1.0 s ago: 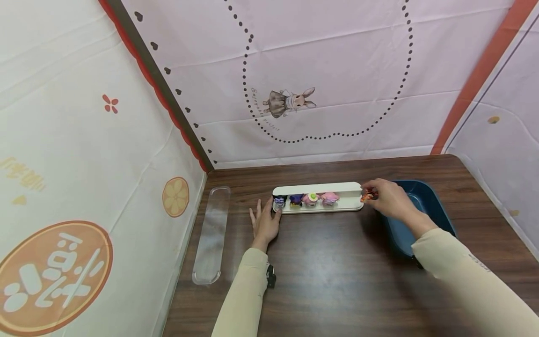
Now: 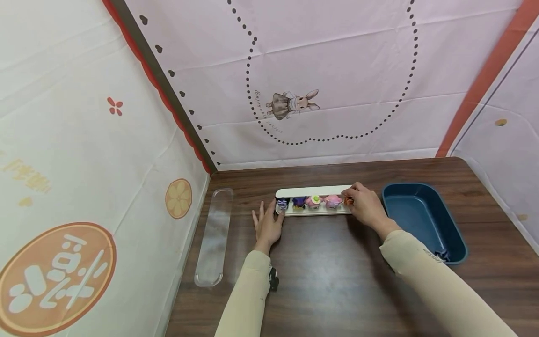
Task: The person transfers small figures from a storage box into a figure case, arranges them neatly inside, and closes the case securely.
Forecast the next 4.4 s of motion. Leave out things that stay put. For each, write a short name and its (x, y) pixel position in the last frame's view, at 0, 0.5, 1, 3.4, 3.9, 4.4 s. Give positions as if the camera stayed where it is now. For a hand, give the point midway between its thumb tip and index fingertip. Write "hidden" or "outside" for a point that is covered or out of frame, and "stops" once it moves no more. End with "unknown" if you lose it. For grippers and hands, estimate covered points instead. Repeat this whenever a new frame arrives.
small dark blue figure: (442, 256) (442, 256) (442, 256) hidden hidden (427, 232)

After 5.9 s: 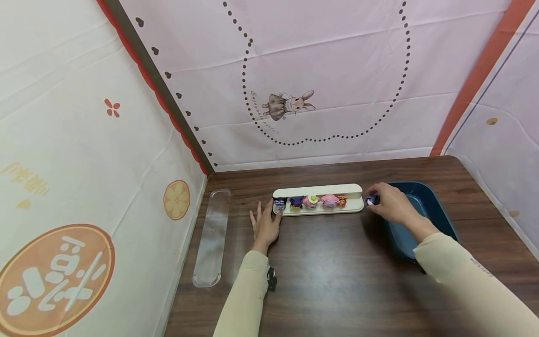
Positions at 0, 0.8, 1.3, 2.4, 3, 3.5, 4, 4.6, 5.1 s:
small dark blue figure: (372, 199) (354, 202) stops
clear plastic case cover: (212, 238) (212, 238) (212, 238) (212, 238) (212, 238) (212, 238) (214, 237) (211, 235) (221, 223)
left hand: (274, 206) (274, 205) (274, 205) (259, 230) (204, 251) (202, 266) (203, 271) (196, 269) (203, 256)
right hand: (365, 200) (349, 202) (348, 201) (308, 215) (256, 210) (237, 201) (227, 206) (227, 196) (244, 171)

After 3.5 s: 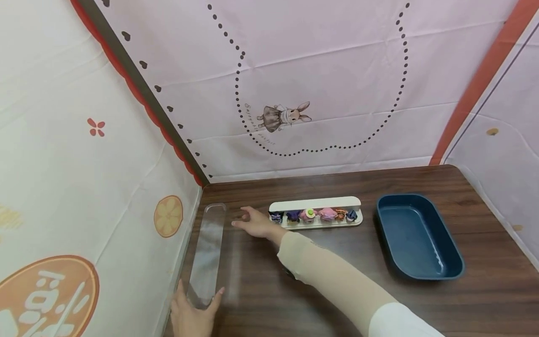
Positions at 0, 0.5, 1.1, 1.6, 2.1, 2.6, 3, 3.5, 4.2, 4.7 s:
clear plastic case cover: (208, 254) (208, 253) (205, 252) (215, 241) (245, 226) (270, 209) (291, 198) (310, 194) (318, 196) (317, 199)
left hand: (195, 287) (197, 291) (189, 291) (196, 279) (218, 261) (233, 236) (242, 213) (256, 196) (267, 195) (268, 196)
right hand: (232, 216) (221, 222) (221, 211) (238, 186) (271, 180) (307, 180) (335, 185) (354, 192) (359, 194) (357, 199)

